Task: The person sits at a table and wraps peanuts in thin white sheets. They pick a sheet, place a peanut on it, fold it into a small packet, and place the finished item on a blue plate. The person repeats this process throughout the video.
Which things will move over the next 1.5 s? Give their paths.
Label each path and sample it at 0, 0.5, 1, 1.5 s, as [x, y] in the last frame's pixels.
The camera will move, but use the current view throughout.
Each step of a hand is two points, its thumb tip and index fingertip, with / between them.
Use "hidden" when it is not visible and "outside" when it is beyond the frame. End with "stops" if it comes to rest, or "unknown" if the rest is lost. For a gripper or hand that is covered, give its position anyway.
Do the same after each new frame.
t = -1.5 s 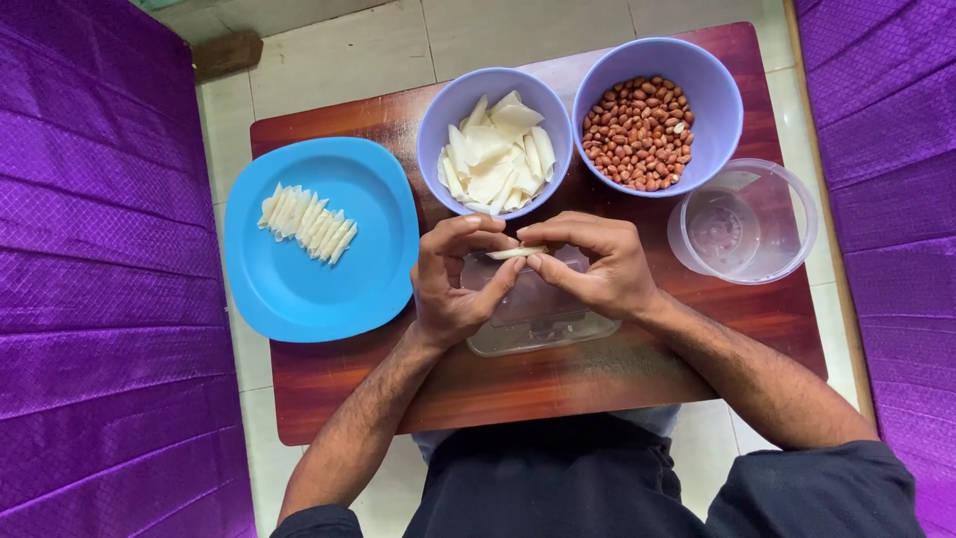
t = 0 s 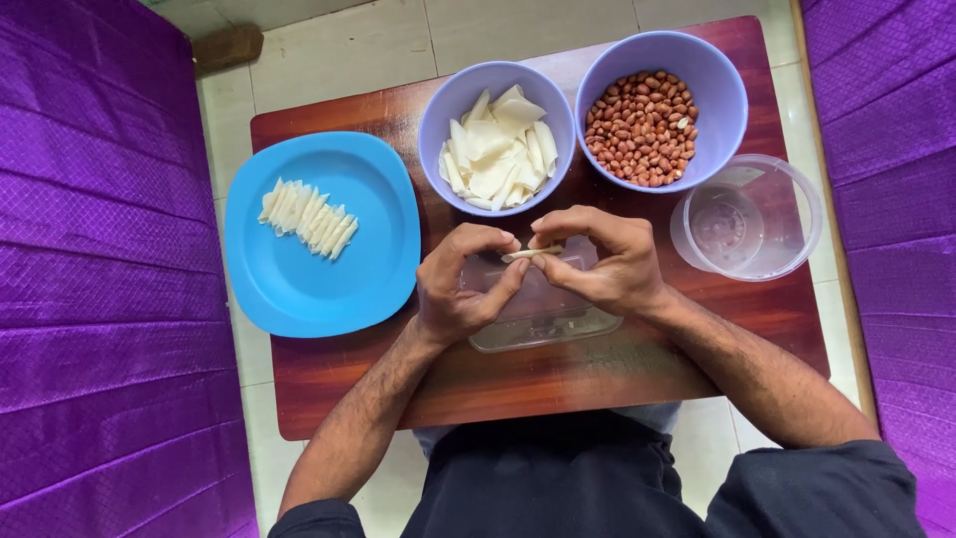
left hand: [525, 256]/[512, 240] [533, 262]/[521, 246] [507, 244]/[486, 224] [524, 248]/[512, 226]
right hand: [534, 256]/[535, 234] [533, 260]/[546, 239] [539, 240]/[546, 216] [527, 249]/[534, 229]

